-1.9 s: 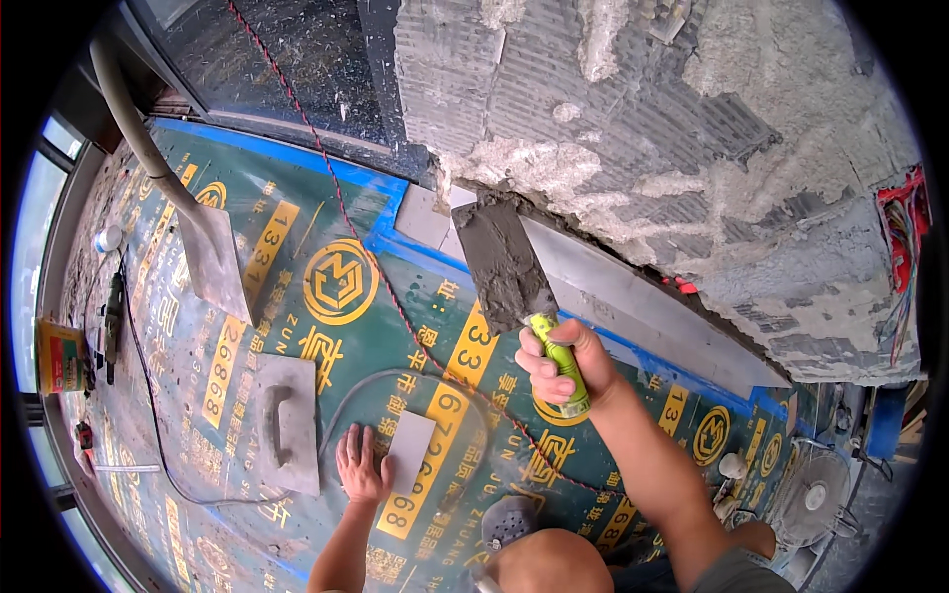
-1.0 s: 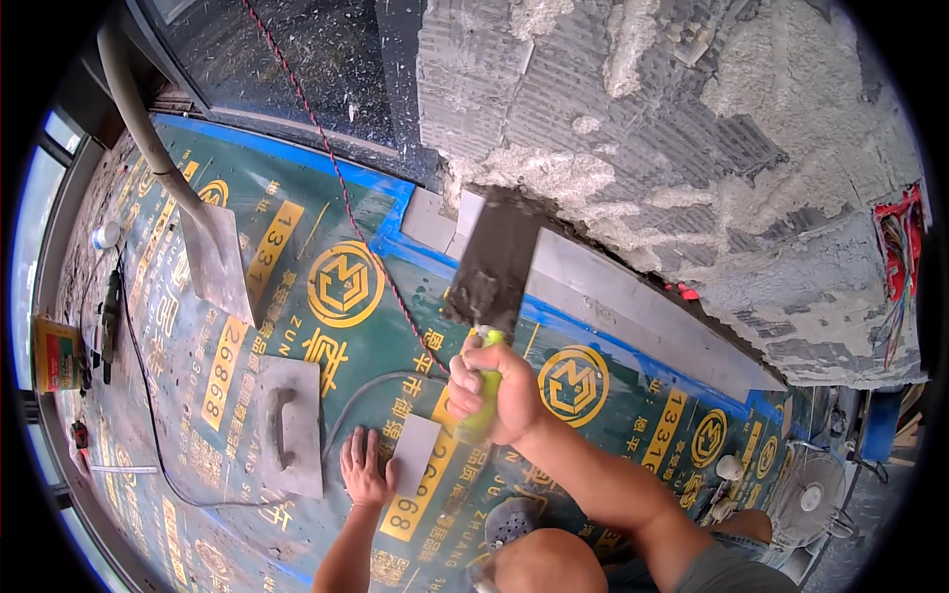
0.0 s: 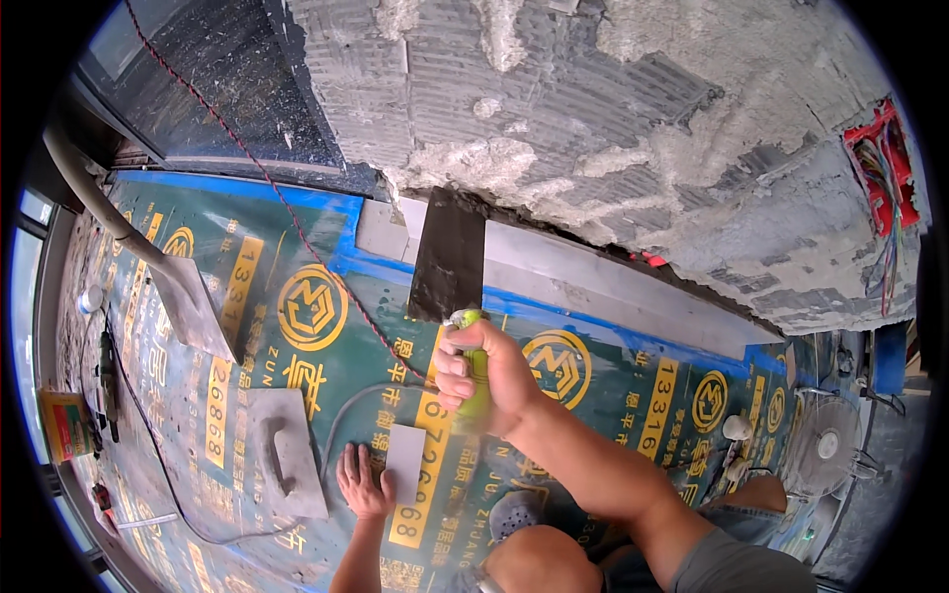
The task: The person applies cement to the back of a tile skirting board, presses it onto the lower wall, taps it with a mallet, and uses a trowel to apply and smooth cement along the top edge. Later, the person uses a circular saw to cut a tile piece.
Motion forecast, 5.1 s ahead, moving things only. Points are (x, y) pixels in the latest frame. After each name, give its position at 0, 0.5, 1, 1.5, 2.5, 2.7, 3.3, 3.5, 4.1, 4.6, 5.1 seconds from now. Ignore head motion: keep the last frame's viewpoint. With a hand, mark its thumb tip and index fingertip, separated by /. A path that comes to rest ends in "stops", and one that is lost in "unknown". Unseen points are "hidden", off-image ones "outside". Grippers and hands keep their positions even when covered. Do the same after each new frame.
trowel with green handle: (452, 289) (571, 339) (602, 325) (590, 331) (604, 306) (590, 343) (634, 304) (643, 325) (646, 306) (647, 302) (740, 384)
right hand: (453, 333)/(461, 354) (562, 407)/(551, 417) (554, 368)/(576, 363) (548, 389)/(577, 376) (608, 372)/(615, 374) (618, 402)/(624, 403) (687, 343)/(690, 340) (698, 362)/(700, 359) (704, 345)/(704, 345) (704, 338)/(707, 336) (762, 424)/(770, 420)

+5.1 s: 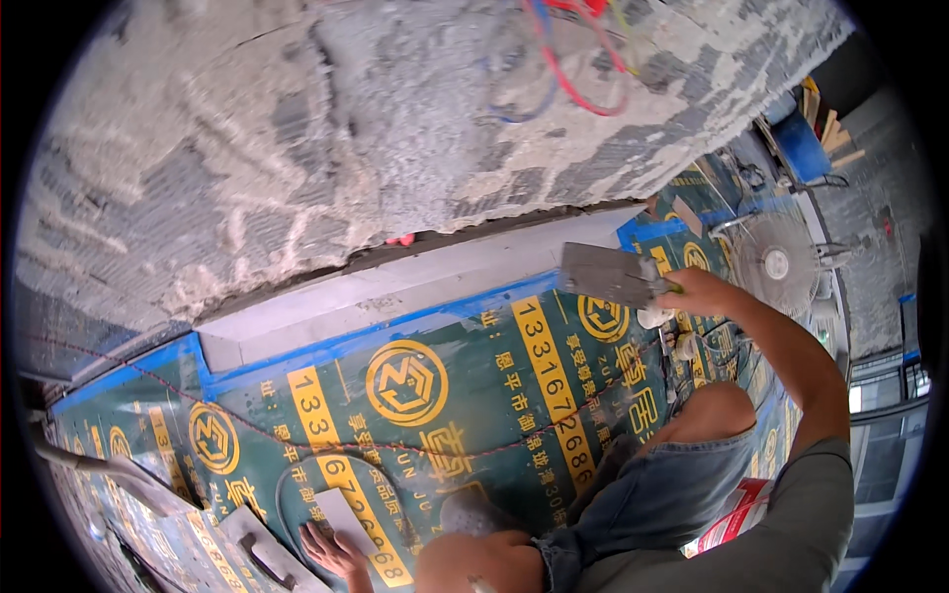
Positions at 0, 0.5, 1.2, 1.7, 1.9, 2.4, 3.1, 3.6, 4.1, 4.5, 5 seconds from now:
trowel with green handle: (618, 277) (478, 272) (598, 271) (484, 332) (601, 299) (748, 349) (746, 564) (787, 550) hidden hidden hidden
small white tile piece: (346, 522) (346, 522) (346, 522) (346, 522) (346, 522) hidden hidden hidden hidden hidden (905, 253)
left hand: (336, 534)/(307, 525) (334, 534)/(305, 524) (333, 534)/(306, 523) (342, 503)/(316, 492) (361, 486)/(335, 473) (442, 452)/(425, 435) (713, 471)/(696, 497) (839, 323)/(840, 353) unknown
right hand: (661, 305)/(672, 294) (508, 325)/(522, 300) (613, 317)/(625, 301) (523, 380)/(532, 360) (614, 356)/(618, 352) (760, 379)/(746, 394) (727, 583)/(727, 579) outside unknown

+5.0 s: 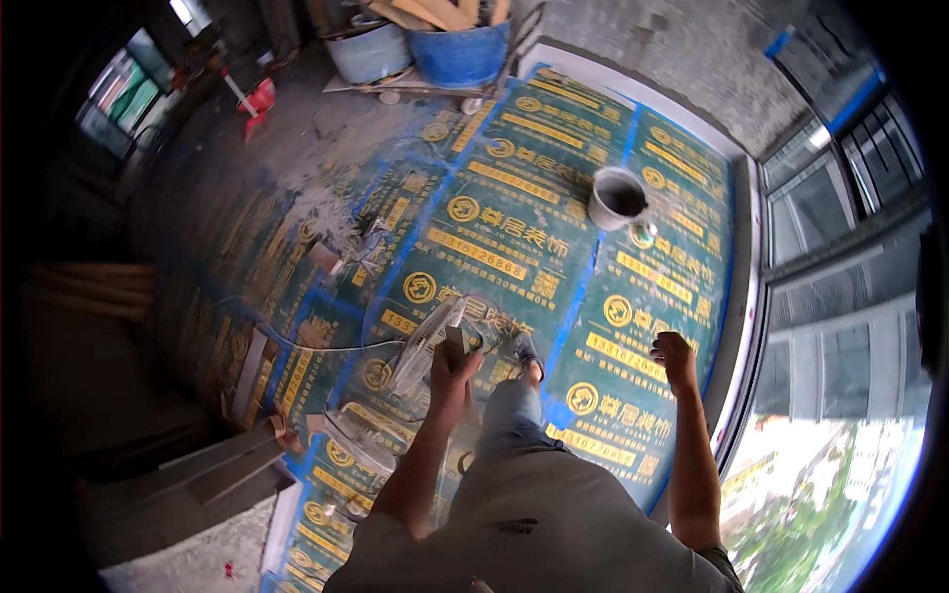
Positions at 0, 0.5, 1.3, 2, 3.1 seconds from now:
small white tile piece: (455, 350) (397, 202) (371, 194) (349, 264) (342, 254)
circular saw with blue handle: (371, 240) (371, 240) (371, 240) (371, 240) (345, 205)
left hand: (473, 352)/(463, 343) (420, 232)/(420, 239) (380, 215)/(384, 211) (354, 285)/(364, 276) (343, 266)/(347, 264)
right hand: (663, 347)/(658, 344) (624, 302)/(625, 305) (435, 117)/(439, 119) (412, 216)/(417, 218) (357, 195)/(355, 195)

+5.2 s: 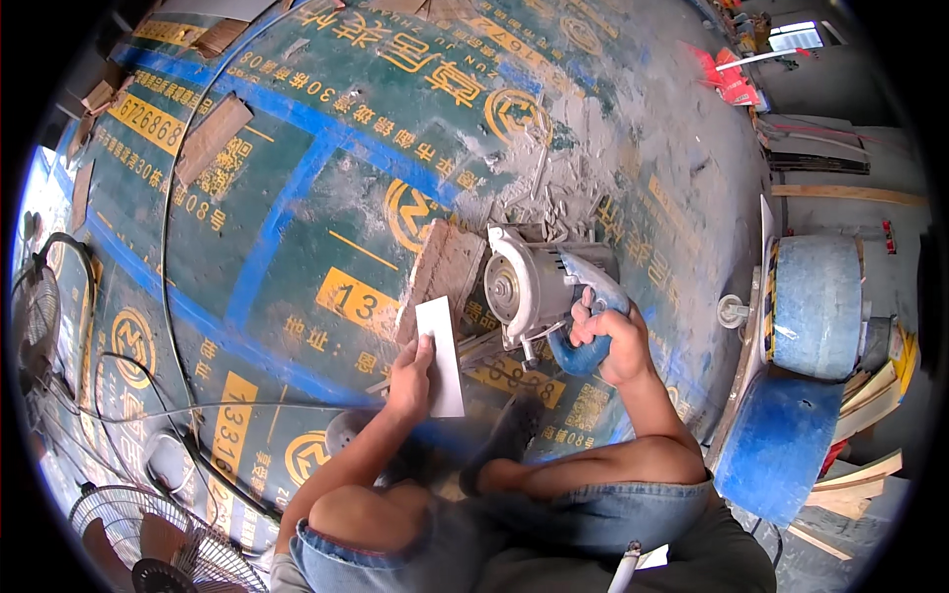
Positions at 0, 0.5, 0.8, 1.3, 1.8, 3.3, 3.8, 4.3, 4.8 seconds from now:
circular saw with blue handle: (546, 294) (535, 299) (536, 300) (523, 288) (510, 286) (497, 284) stops
left hand: (424, 337)/(442, 336) (424, 352)/(430, 370) (428, 375)/(427, 383) (418, 349)/(436, 352) (421, 347)/(439, 355) (425, 349)/(434, 356) stops
right hand: (595, 325)/(587, 305) (586, 329)/(577, 308) (585, 328)/(580, 311) (561, 328)/(557, 309) (544, 327)/(540, 310) (529, 326)/(522, 310) stops

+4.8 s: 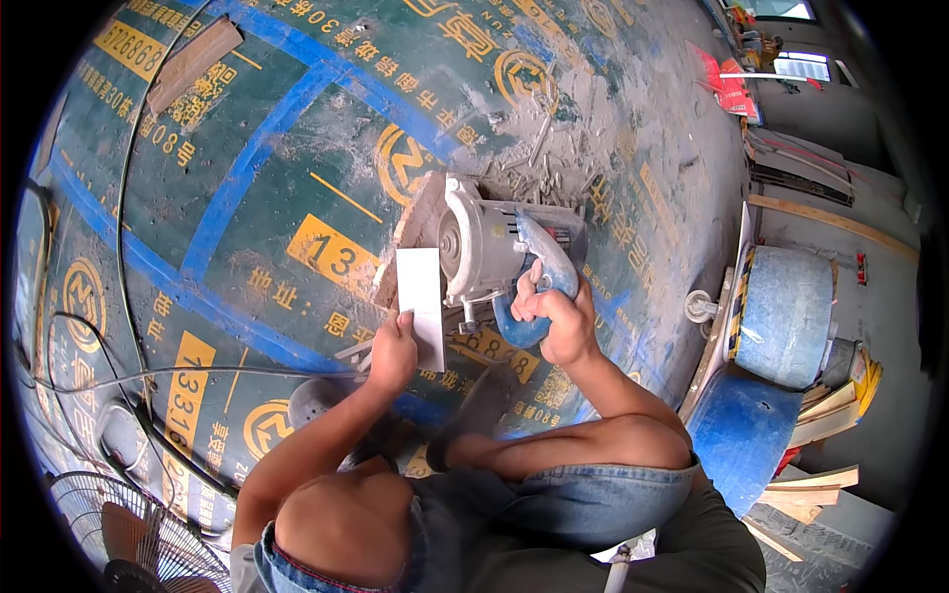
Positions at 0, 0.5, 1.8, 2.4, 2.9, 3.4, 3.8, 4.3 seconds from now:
circular saw with blue handle: (506, 251) (508, 260) (508, 271) (504, 272) (504, 278) (505, 283) (501, 277) (501, 286)
right hand: (537, 302)/(531, 277) (539, 307)/(533, 281) (543, 311)/(538, 288) (541, 313)/(536, 289) (539, 322)/(534, 298) (545, 319)/(539, 298) (538, 315)/(533, 291) (538, 331)/(532, 310)

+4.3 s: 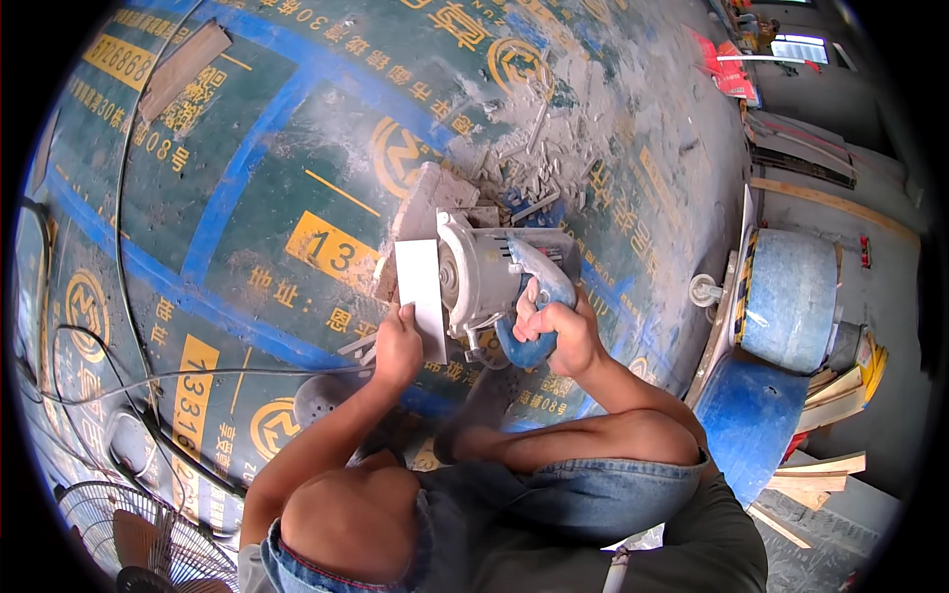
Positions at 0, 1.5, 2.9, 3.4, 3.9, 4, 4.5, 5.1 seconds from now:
small white tile piece: (421, 299) (413, 305) (392, 279) (399, 282) stops
circular saw with blue handle: (501, 276) (550, 279) (492, 230) (489, 211) stops
dusty red brick: (421, 225) (438, 221) (429, 274) stops
left hand: (407, 302)/(415, 315) (431, 269)/(402, 223) (380, 189)/(387, 209) (391, 191)/(391, 209) stops
right hand: (540, 320)/(533, 299) (596, 305)/(587, 287) (524, 265)/(523, 254) (514, 246)/(515, 233) (515, 249)/(518, 233) stops

